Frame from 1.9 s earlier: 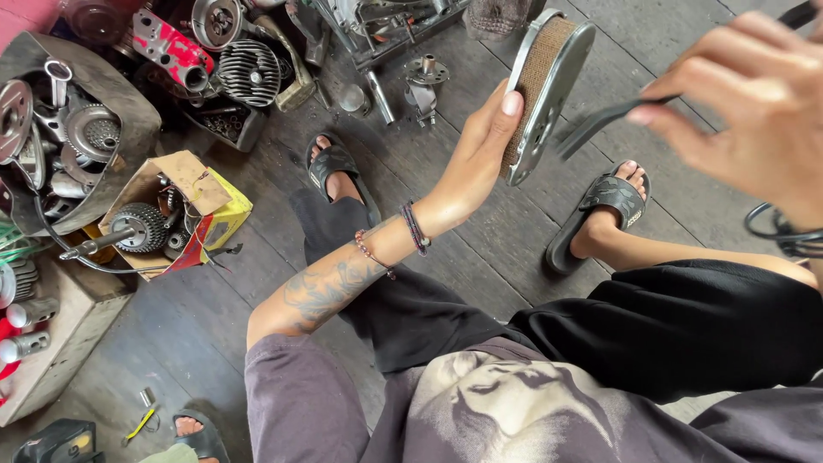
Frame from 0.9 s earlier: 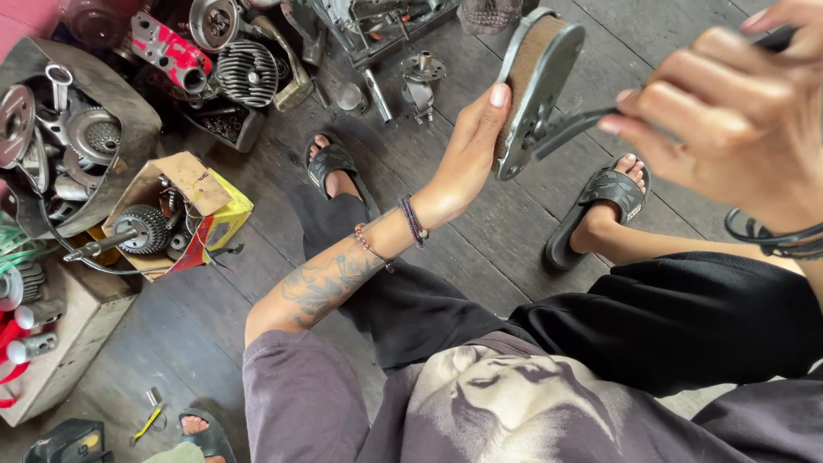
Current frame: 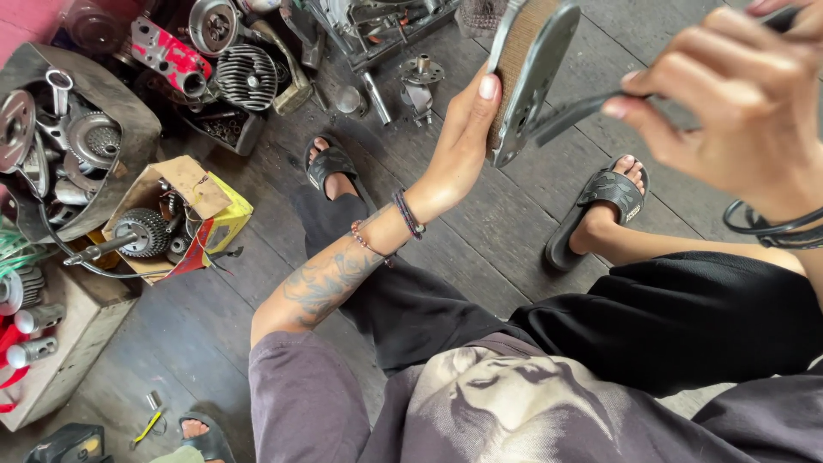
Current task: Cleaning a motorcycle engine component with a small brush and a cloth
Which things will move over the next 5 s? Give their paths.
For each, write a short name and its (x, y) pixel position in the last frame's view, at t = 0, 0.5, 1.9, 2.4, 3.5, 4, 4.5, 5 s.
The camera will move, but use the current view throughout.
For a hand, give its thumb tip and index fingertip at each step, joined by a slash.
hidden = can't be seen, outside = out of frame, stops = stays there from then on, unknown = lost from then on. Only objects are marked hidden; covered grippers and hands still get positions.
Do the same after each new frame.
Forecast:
oval metal air filter: (531, 77) (523, 75) (516, 68) (486, 54) (483, 56) (470, 51) (475, 41) (496, 58)
small black brush: (653, 85) (661, 78) (643, 81) (567, 141) (532, 151) (528, 146) (534, 142) (668, 39)
left hand: (492, 81)/(521, 36) (486, 74)/(533, 81) (475, 65)/(526, 64) (446, 67)/(485, 40) (463, 90)/(463, 35) (450, 76)/(447, 24) (453, 71)/(450, 17) (451, 38)/(520, 40)
right hand: (596, 91)/(647, 92) (601, 89)/(646, 81) (592, 86)/(635, 82) (555, 129)/(569, 143) (531, 120)/(541, 153) (527, 120)/(536, 150) (536, 116)/(535, 148) (653, 19)/(637, 48)

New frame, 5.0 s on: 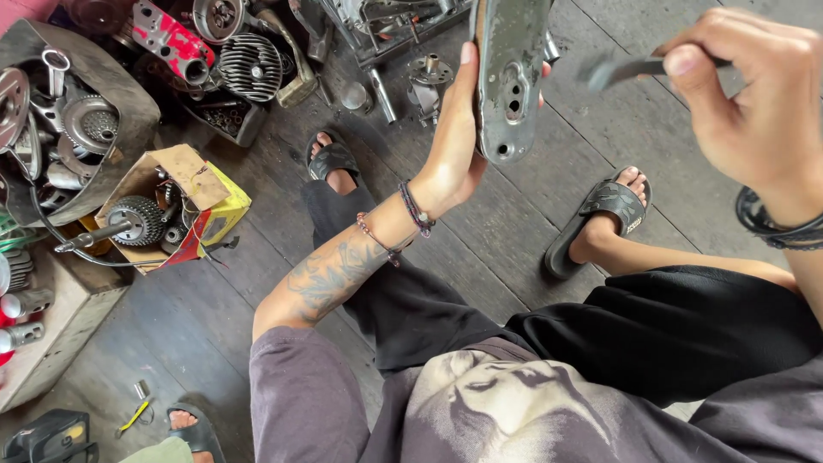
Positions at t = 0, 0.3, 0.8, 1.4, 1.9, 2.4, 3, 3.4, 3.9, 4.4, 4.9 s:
oval metal air filter: (512, 71) (540, 74) (538, 76) (544, 122) (548, 112) (549, 110) (545, 105) (544, 93) (540, 92) (535, 95) (526, 88)
small black brush: (688, 62) (671, 81) (662, 81) (668, 96) (677, 95) (675, 98) (670, 109) (667, 104) (668, 107) (675, 106) (678, 101)
left hand: (468, 48)/(537, 54) (500, 56)/(544, 84) (499, 60)/(542, 77) (527, 97)/(544, 133) (530, 91)/(531, 135) (530, 89)/(524, 130) (519, 89)/(531, 120) (519, 86)/(545, 93) (512, 87)/(528, 103) (505, 88)/(520, 110) (494, 79)/(535, 62)
right hand: (675, 42)/(655, 69) (605, 93)/(659, 88) (589, 89)/(652, 90) (579, 135)/(627, 119) (588, 129)/(640, 112) (590, 126)/(644, 115) (584, 130)/(640, 122) (594, 120)/(655, 112) (585, 121)/(644, 114) (586, 123)/(643, 119) (587, 123)/(645, 112)

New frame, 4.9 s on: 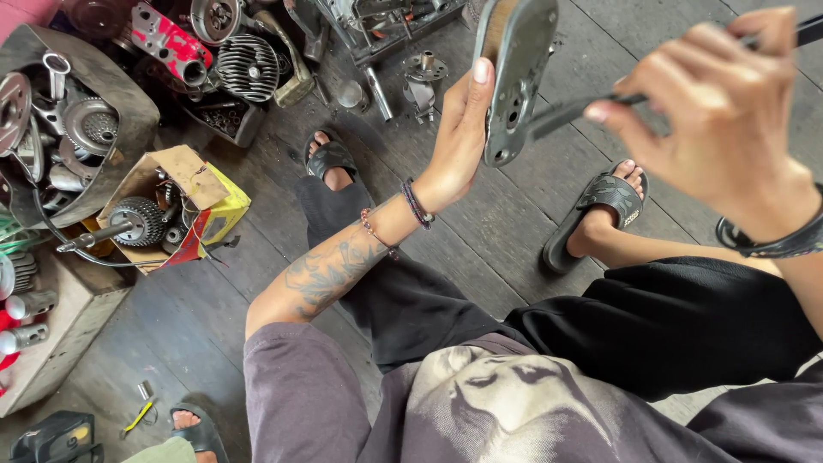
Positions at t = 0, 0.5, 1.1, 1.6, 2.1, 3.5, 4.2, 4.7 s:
oval metal air filter: (517, 75) (507, 69) (539, 74) (531, 78) (529, 72) (509, 117) (512, 111) (512, 109)
small black brush: (669, 85) (662, 100) (650, 109) (652, 116) (654, 117) (537, 253) (542, 225) (540, 229)
left hand: (485, 66)/(527, 49) (471, 56)/(522, 50) (494, 58)/(552, 78) (486, 56)/(540, 77) (485, 53)/(539, 73) (474, 121)/(514, 99) (476, 120)/(500, 86) (475, 126)/(498, 94)
right hand: (579, 109)/(637, 97) (578, 113)/(636, 119) (572, 122)/(628, 117) (567, 128)/(627, 129) (569, 126)/(625, 127) (546, 263)/(540, 228) (547, 234)/(547, 200) (544, 246)/(545, 214)

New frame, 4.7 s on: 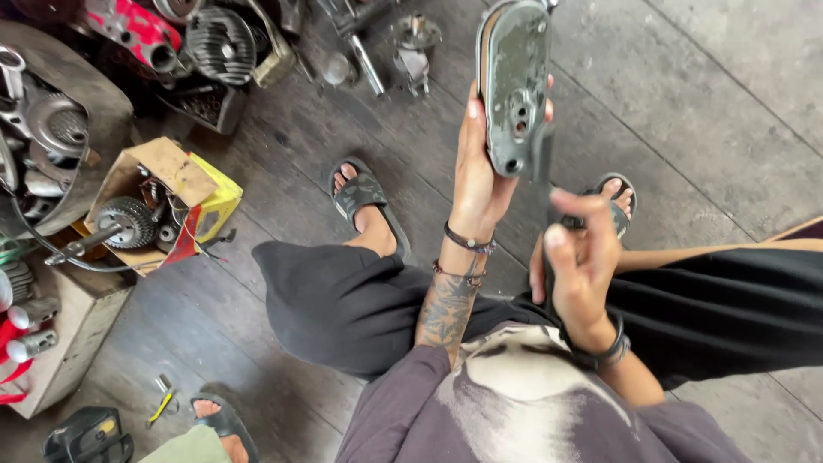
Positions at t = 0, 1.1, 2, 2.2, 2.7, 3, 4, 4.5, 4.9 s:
oval metal air filter: (514, 87) (517, 78) (545, 115) (536, 119) (535, 125) (524, 125) (528, 126) stops
small black brush: (550, 221) (552, 200) (699, 113) (696, 114) (681, 130) (680, 129) (682, 127) (671, 150) (678, 139)
left hand: (474, 110)/(497, 71) (485, 107)/(516, 71) (504, 129)/(532, 99) (499, 139)/(525, 111) (496, 140)/(525, 129) (489, 142)/(516, 121) (495, 153)/(517, 135) stops
right hand: (556, 239)/(555, 204) (568, 229)/(567, 193) (620, 140)/(688, 114) (606, 147)/(677, 122) (606, 145)/(676, 124) (600, 146)/(668, 123) (599, 145)/(664, 121) (600, 158)/(666, 134) (606, 155)/(674, 138)

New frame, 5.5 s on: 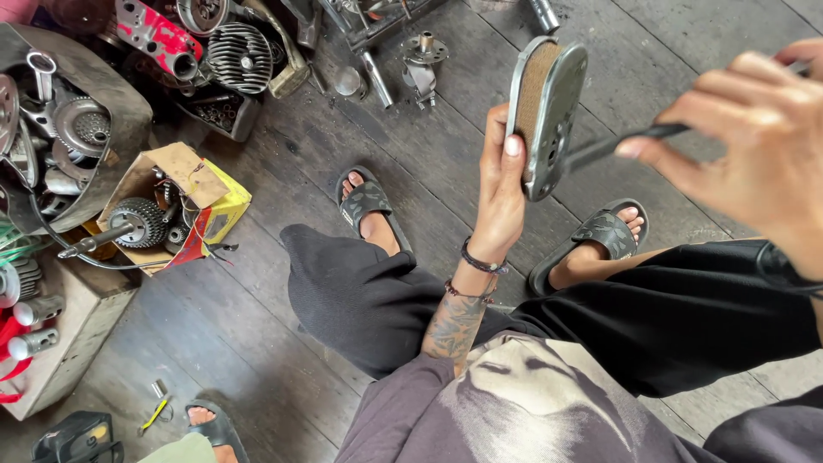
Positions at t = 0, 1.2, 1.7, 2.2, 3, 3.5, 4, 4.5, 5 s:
oval metal air filter: (547, 116) (545, 113) (550, 116) (564, 124) (502, 120) (495, 125) (489, 122) (486, 121) (493, 118)
small black brush: (679, 126) (696, 114) (699, 121) (690, 122) (584, 198) (576, 208) (574, 208) (574, 205) (576, 198)
left hand: (511, 138)/(532, 121) (507, 141)/(532, 123) (510, 149)/(533, 122) (517, 162)/(536, 130) (489, 159)/(508, 95) (493, 167)/(490, 115) (487, 162)/(478, 117) (480, 160)/(471, 118) (488, 161)/(467, 117)
right hand: (608, 147)/(669, 133) (617, 139)/(681, 127) (620, 139)/(685, 127) (625, 136)/(689, 123) (590, 203)/(579, 204) (582, 204)/(574, 210) (583, 197)/(575, 207) (582, 189)/(569, 201) (584, 186)/(576, 200)

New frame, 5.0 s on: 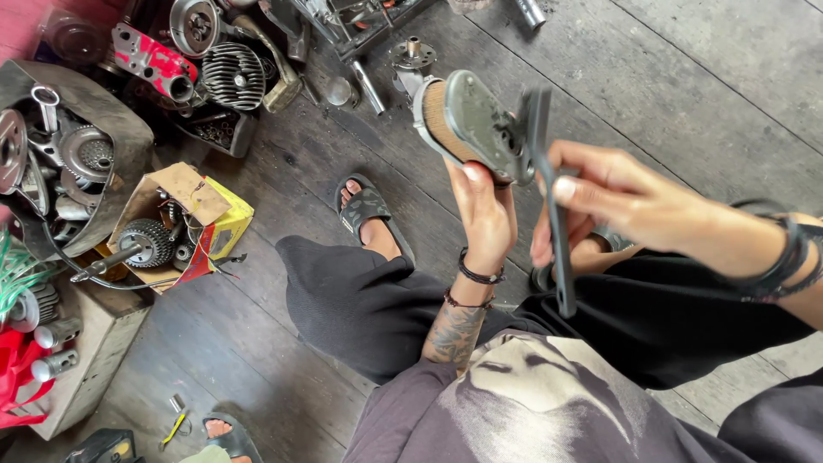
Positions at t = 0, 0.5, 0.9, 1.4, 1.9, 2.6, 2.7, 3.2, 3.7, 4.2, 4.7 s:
oval metal air filter: (473, 127) (474, 128) (475, 123) (471, 117) (484, 117) (487, 118) (492, 121) (492, 121) (484, 114) (520, 123) (521, 123)
small black brush: (553, 203) (554, 195) (590, 143) (644, 142) (653, 137) (660, 141) (664, 140) (667, 143) (661, 138) (651, 150) (657, 148)
left hand: (470, 170)/(449, 127) (465, 163)/(449, 119) (457, 157)/(461, 113) (455, 146)/(457, 95) (464, 145)/(470, 95) (469, 148)/(476, 96) (470, 150)/(475, 96) (469, 151)/(479, 101) (453, 137)/(493, 108) (487, 136)/(537, 119) (489, 136)/(538, 121)
right hand: (558, 191)/(554, 204) (556, 188)/(551, 197) (591, 143)/(584, 155) (585, 144)/(620, 147) (589, 142)/(631, 146) (597, 140)/(639, 145) (597, 144)/(638, 148) (599, 152)/(640, 156) (593, 157)/(626, 158) (586, 171)/(621, 164) (588, 166)/(625, 163)

